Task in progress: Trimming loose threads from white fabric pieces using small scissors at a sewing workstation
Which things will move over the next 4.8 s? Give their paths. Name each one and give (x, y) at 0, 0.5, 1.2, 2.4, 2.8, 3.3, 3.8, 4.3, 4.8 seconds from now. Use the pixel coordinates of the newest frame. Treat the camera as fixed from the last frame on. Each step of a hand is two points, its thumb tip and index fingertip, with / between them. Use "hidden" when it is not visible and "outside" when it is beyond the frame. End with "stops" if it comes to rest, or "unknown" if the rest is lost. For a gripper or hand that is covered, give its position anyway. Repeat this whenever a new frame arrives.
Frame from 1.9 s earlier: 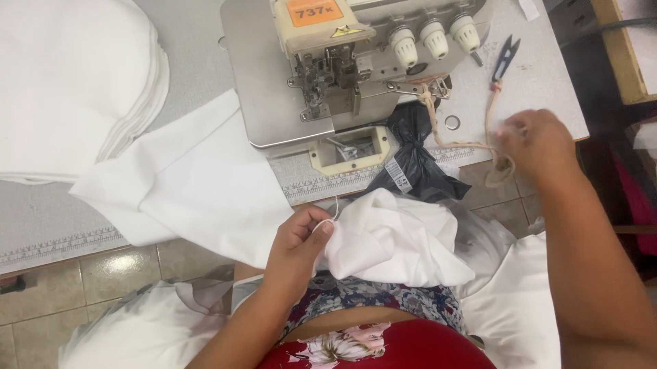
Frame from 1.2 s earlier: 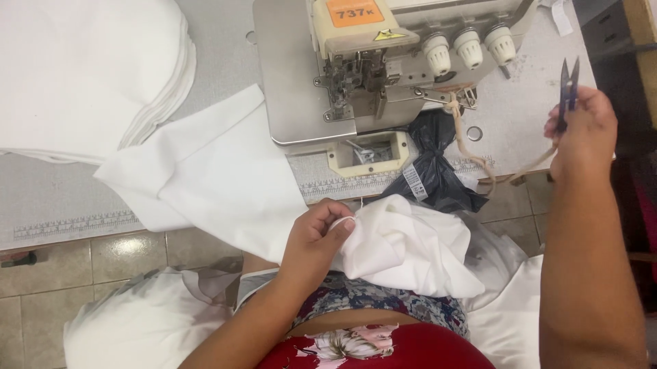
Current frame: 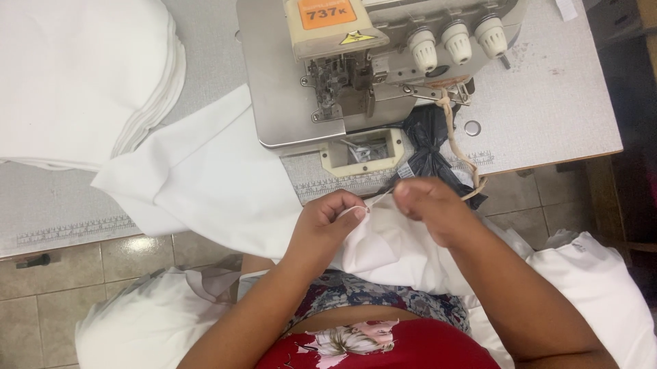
blue thread snips on a cord: (392, 191) (426, 181) hidden (500, 114) stops
white fabric garment: (354, 240) (352, 239) (353, 242) (353, 248) (352, 250) (350, 252) (353, 257) (355, 252) (346, 250)
left hand: (358, 210)/(363, 211) (354, 208)/(361, 206) (356, 212)/(363, 212) (354, 218)/(359, 218) (354, 216)/(359, 220) (347, 220)/(351, 228) (355, 224)/(358, 227) (352, 239)/(357, 241) (334, 240)/(339, 242)
right hand: (401, 185)/(399, 208) (444, 174)/(417, 189) (378, 195)/(393, 226) (375, 204)/(368, 207) (377, 209)/(376, 216) (372, 225)/(370, 208) (368, 216)/(367, 228) (410, 220)/(407, 231) (461, 218)/(471, 247)

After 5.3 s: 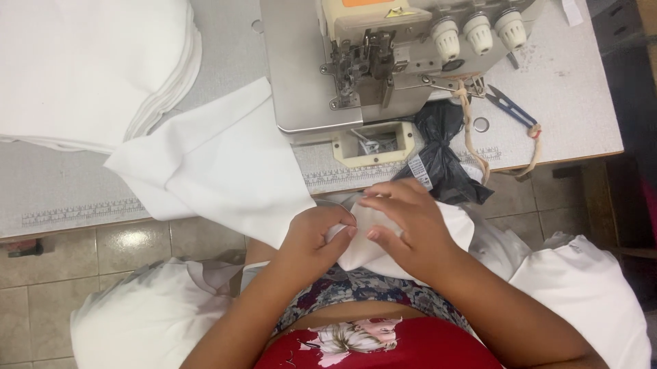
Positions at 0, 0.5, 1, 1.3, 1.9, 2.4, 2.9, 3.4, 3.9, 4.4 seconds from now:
white fabric garment: (359, 242) (361, 240) (371, 243) (348, 232) (328, 213) (324, 217) (308, 233) (158, 281) (229, 216) (229, 206)
left hand: (354, 228)/(356, 227) (350, 226)/(356, 226) (369, 233)/(370, 240) (334, 225)/(337, 220) (374, 227)/(376, 217) (338, 243)/(328, 246) (226, 258)/(233, 245) (111, 104)/(100, 147) (362, 247)/(365, 248) (347, 234)/(341, 231)
right hand: (363, 227)/(360, 203) (378, 208)/(367, 209) (388, 212)/(404, 233) (414, 198)/(429, 221) (419, 213)/(422, 247) (481, 176)/(488, 208) (487, 221)/(489, 255) (474, 262)/(477, 289) (412, 260)/(422, 286) (387, 245)/(416, 263)

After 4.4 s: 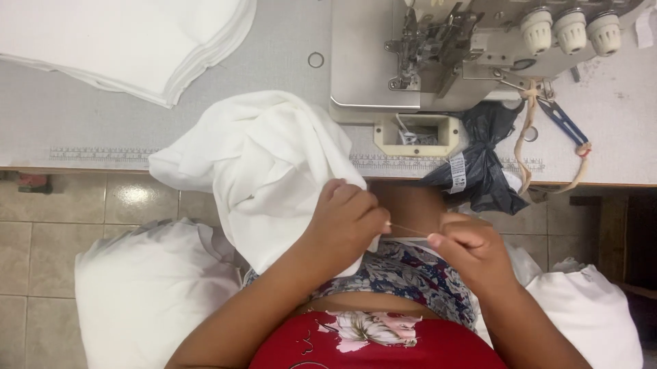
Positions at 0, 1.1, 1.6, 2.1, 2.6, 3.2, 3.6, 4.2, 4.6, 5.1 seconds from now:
white fabric garment: (272, 172) (288, 176) (283, 183) (283, 176) (283, 171) (295, 179) (289, 184) (308, 196) (292, 193) (327, 200)
left hand: (388, 220)/(382, 217) (326, 204)/(325, 204) (416, 243)/(406, 241) (387, 233)/(376, 233) (351, 220)/(342, 225) (329, 220)/(330, 214) (349, 254)/(339, 249) (326, 218)/(310, 201) (377, 233)/(357, 245) (331, 204)/(332, 183)
right hand: (426, 239)/(453, 262) (486, 214)/(503, 233) (466, 249)/(458, 267) (425, 227)/(433, 233) (440, 220)/(472, 249) (502, 228)/(483, 239) (382, 251)/(387, 233) (413, 239)/(433, 262) (488, 235)/(466, 228) (502, 248)/(485, 251)

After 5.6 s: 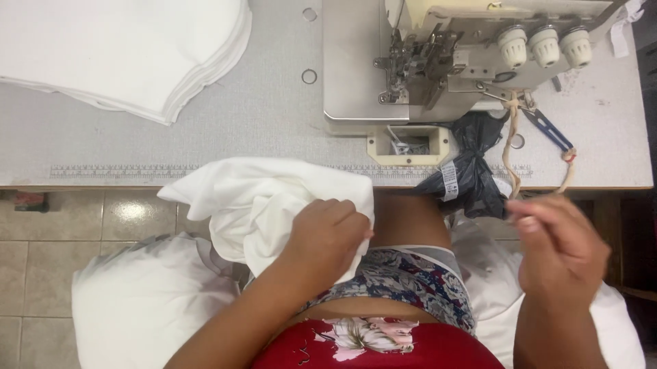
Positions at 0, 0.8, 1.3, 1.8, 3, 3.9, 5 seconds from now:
white fabric garment: (279, 208) (282, 208) (283, 207) (285, 196) (284, 202) (281, 214) (284, 216)
left hand: (369, 222)/(355, 231) (358, 232)/(363, 216) (374, 225)/(370, 212) (335, 206)/(329, 208) (334, 211)/(332, 213) (370, 205)/(375, 205) (374, 212)/(380, 217)
right hand: (517, 216)/(505, 204) (460, 145)/(477, 145) (372, 224)/(370, 205) (411, 183)/(407, 190) (378, 178)/(369, 171) (415, 177)/(411, 188) (394, 193)/(390, 201)

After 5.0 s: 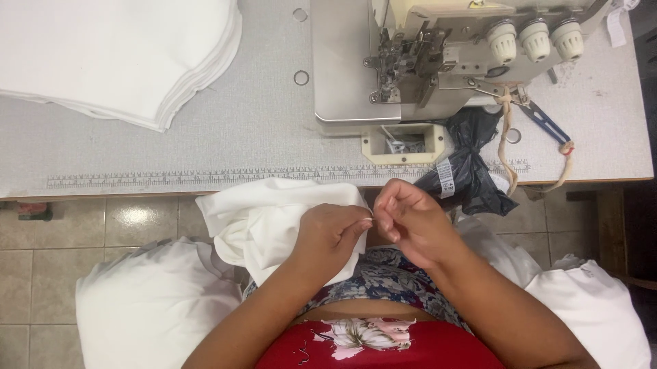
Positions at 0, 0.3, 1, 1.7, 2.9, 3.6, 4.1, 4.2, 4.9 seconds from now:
blue thread snips on a cord: (547, 123) (547, 123) (547, 123) (547, 123) (541, 116) (401, 202) (392, 196) (407, 190) (490, 152)
white fabric garment: (277, 223) (277, 222) (284, 222) (283, 222) (286, 224) (294, 222) (292, 223) stops
left hand: (368, 216)/(374, 221) (364, 215)/(366, 221) (360, 203)/(371, 203) (361, 204)/(372, 206) (362, 206)/(369, 209) (378, 195)/(383, 192) (381, 200)/(383, 200) (381, 198)/(384, 198) (372, 200)/(370, 195)
right hand: (387, 196)/(384, 204) (423, 172)/(415, 175) (428, 181)/(424, 177) (395, 191)/(393, 193) (537, 126)/(556, 106) (400, 204)/(390, 202) (394, 199)/(392, 207) (415, 187)/(406, 198) (465, 146)/(487, 128)

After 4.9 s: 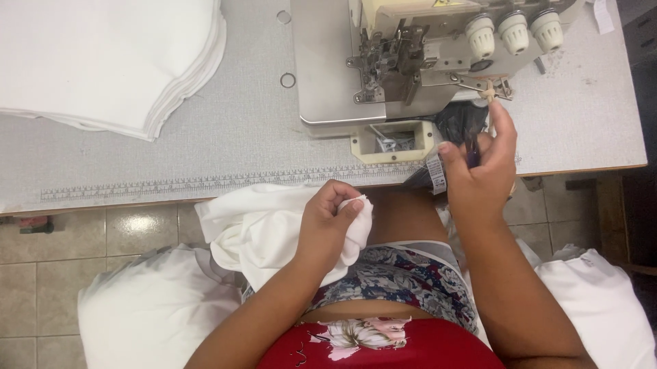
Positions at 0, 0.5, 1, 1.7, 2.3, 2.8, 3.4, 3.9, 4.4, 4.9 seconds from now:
blue thread snips on a cord: (472, 149) (397, 194) (401, 206) (395, 206) (411, 209) (466, 191) (481, 186) (459, 212) (451, 209) (409, 210)
white fabric garment: (277, 229) (276, 229) (275, 229) (273, 228) (283, 212) (310, 230) (314, 229) (279, 241) (312, 209) (279, 204)
left hand: (359, 201)/(358, 197) (362, 209)/(347, 206) (375, 222)/(364, 224) (358, 218)/(352, 227) (341, 221)/(332, 220) (293, 227)/(287, 223) (291, 242)/(280, 227) (98, 242)/(104, 241) (226, 153)/(214, 145) (362, 224)/(352, 218)
right hand: (448, 144)/(469, 125) (373, 201)/(373, 198) (371, 218)/(374, 219) (384, 206)/(377, 216) (379, 217)/(386, 210) (438, 185)/(431, 191) (457, 183)/(442, 196) (432, 217)/(431, 218) (429, 210)/(425, 211) (367, 223)/(377, 197)

